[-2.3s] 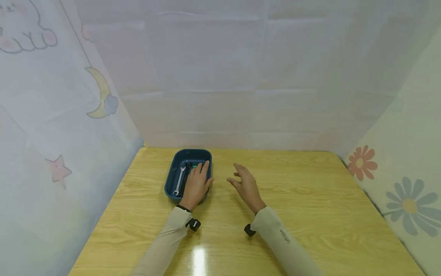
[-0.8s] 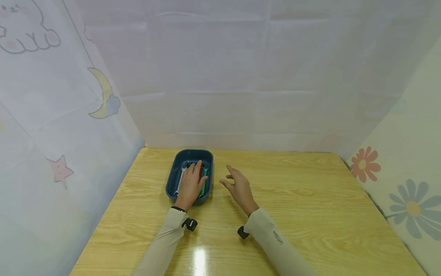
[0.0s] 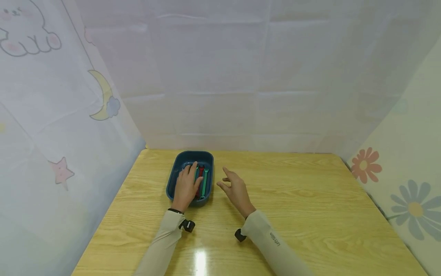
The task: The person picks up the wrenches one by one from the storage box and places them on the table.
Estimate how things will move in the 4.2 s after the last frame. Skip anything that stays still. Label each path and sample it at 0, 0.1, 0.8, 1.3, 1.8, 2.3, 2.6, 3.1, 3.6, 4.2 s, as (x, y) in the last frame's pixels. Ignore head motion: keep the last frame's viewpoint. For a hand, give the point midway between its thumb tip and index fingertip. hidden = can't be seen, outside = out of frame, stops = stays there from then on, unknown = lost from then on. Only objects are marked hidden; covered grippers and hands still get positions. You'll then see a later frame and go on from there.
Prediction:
left hand: (204, 170) (203, 170) (198, 169) (195, 169) (190, 169) (185, 170) (180, 174) (176, 175) stops
right hand: (224, 176) (224, 176) (219, 177) (216, 178) (213, 178) (211, 178) (210, 179) (207, 180) stops

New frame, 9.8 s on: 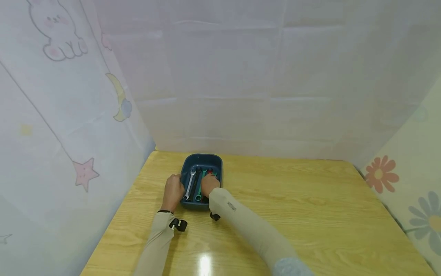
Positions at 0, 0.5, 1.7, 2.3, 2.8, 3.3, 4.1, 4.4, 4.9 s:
small green combination wrench: (212, 187) hidden (209, 185) (208, 185) (207, 184) (206, 183) stops

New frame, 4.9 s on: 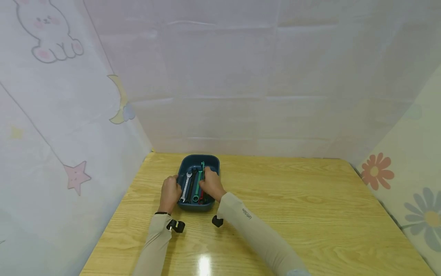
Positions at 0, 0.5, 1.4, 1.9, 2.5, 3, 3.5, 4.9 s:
small green combination wrench: (203, 180) (202, 178) (205, 177) (208, 176) (210, 174) (215, 174) (219, 173) (226, 185)
right hand: (207, 178) (205, 174) (208, 171) (211, 169) (215, 168) (219, 167) (224, 166) (230, 178)

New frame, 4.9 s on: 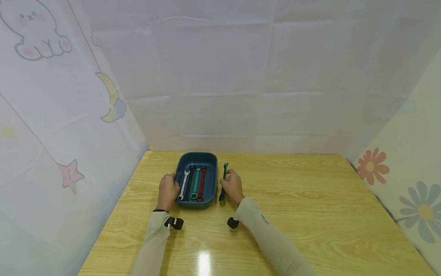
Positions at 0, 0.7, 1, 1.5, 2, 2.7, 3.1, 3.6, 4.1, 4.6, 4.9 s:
right hand: (228, 176) (228, 181) (229, 182) (230, 185) (230, 188) (229, 188) (230, 188) (229, 188) (229, 187) (231, 181) (231, 177)

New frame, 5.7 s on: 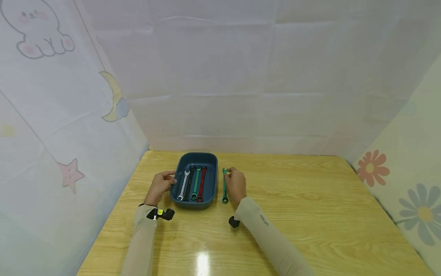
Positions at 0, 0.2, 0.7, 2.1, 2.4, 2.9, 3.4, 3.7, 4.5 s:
right hand: (230, 173) (229, 172) (228, 170) (223, 167) (220, 167) (215, 167) (212, 168) (211, 169) (208, 172)

